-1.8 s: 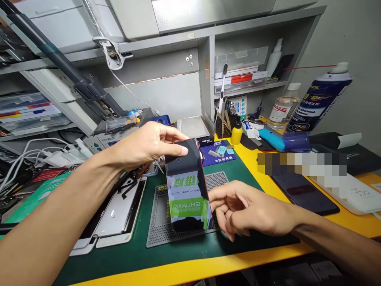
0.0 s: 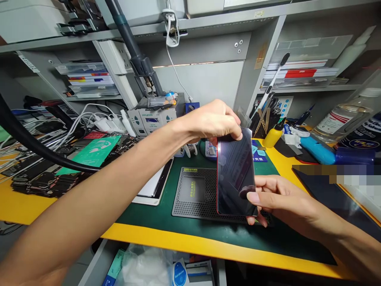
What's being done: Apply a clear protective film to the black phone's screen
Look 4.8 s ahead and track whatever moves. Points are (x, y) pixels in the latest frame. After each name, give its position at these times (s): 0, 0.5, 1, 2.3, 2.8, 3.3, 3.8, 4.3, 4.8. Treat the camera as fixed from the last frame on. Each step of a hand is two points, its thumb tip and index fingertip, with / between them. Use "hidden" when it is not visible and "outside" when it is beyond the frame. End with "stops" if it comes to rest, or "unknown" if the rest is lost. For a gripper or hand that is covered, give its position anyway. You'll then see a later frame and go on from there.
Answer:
black phone with red edges: (236, 172) (237, 176) (239, 173) (233, 176) (237, 179) (234, 184) (237, 183) (238, 182) (228, 180)
clear protective film: (236, 172) (237, 176) (238, 175) (233, 176) (237, 179) (234, 184) (236, 183) (235, 181) (228, 180)
left hand: (240, 138)/(242, 127) (245, 143)/(246, 129) (213, 113)/(246, 132) (234, 148)/(232, 134) (244, 143)/(233, 140) (237, 139)/(221, 149) (227, 136)/(217, 151) (221, 146)/(217, 145) (204, 132)/(208, 145)
right hand: (246, 197)/(247, 205) (253, 191)/(227, 182) (259, 195)/(230, 179) (272, 219)/(230, 186) (277, 228)/(234, 190) (276, 228)/(238, 196) (276, 226)/(234, 193) (274, 222)/(231, 188) (257, 183)/(232, 177)

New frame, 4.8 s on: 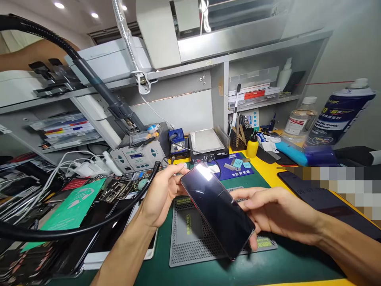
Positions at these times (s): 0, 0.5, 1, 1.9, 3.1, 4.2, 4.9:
black phone with red edges: (217, 211) (211, 209) (210, 208) (210, 209) (207, 211) (215, 202) (214, 200)
clear protective film: (217, 211) (211, 209) (210, 208) (210, 209) (207, 211) (215, 202) (214, 200)
left hand: (185, 165)/(192, 176) (190, 176)/(192, 181) (193, 187)/(191, 183) (194, 188)/(189, 180) (197, 182)/(190, 167) unknown
right hand: (244, 207)/(221, 205) (239, 193)/(218, 197) (239, 189)/(220, 200) (240, 190)/(220, 202) (243, 226)/(222, 212) (253, 240)/(226, 211) (253, 238)/(225, 208)

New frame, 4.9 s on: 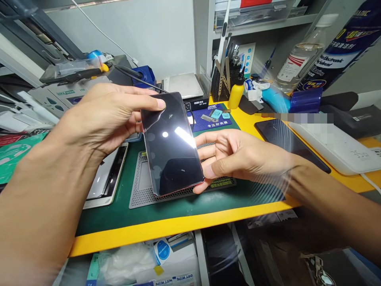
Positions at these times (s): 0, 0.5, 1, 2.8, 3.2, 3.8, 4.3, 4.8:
left hand: (169, 108)/(162, 95) (168, 108)/(165, 101) (168, 110)/(167, 103) (171, 108)/(170, 99) (173, 101)/(165, 87) (168, 97)/(160, 84) (167, 98)/(160, 88) (169, 88)/(160, 77)
right hand: (211, 179)/(184, 151) (213, 178)/(185, 151) (213, 175)/(187, 149) (210, 174)/(192, 150) (210, 180)/(184, 148) (206, 180)/(180, 146) (195, 175)/(175, 148) (203, 175)/(164, 141)

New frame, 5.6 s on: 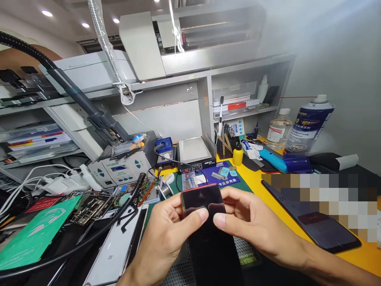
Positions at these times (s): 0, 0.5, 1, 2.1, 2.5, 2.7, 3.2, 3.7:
black phone with red edges: (212, 238) (213, 242) (209, 241) (199, 234) (182, 220) (182, 230) (183, 237) (182, 238)
clear protective film: (212, 238) (213, 242) (209, 241) (199, 234) (182, 219) (182, 229) (183, 236) (182, 237)
left hand: (211, 210)/(212, 187) (213, 220)/(214, 192) (206, 211)/(212, 199) (189, 198)/(189, 195) (164, 219)/(163, 209) (167, 230)/(164, 218) (156, 213)/(157, 229) (160, 207)/(154, 225)
right hand: (215, 230)/(210, 208) (208, 223)/(213, 213) (219, 199)/(211, 214) (220, 200)/(209, 216) (231, 183)/(224, 185) (231, 184)/(223, 185) (232, 183)/(224, 185) (230, 184)/(222, 188)

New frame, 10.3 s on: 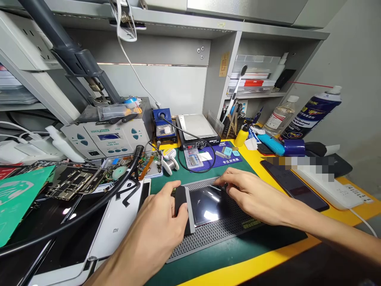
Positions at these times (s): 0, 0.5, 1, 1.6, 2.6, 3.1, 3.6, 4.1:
clear protective film: (201, 206) (204, 204) (205, 199) (204, 201) (207, 200) (204, 199) (200, 206) (195, 210)
black squeegee with gray felt edge: (184, 210) (184, 208) (182, 207) (180, 206) (187, 207) (191, 205) stops
left hand: (184, 201)/(180, 184) (184, 201)/(181, 183) (180, 204)/(176, 194) (182, 200)/(177, 194) (189, 201)/(183, 184) (192, 202)/(189, 184) (194, 202)/(190, 187) (186, 212)/(192, 190)
right hand: (229, 187)/(216, 190) (226, 190)/(214, 187) (216, 188)/(209, 177) (218, 183)/(211, 179) (222, 176)/(216, 184) (208, 191)/(208, 183) (196, 200)/(202, 205) (199, 204)/(201, 213)

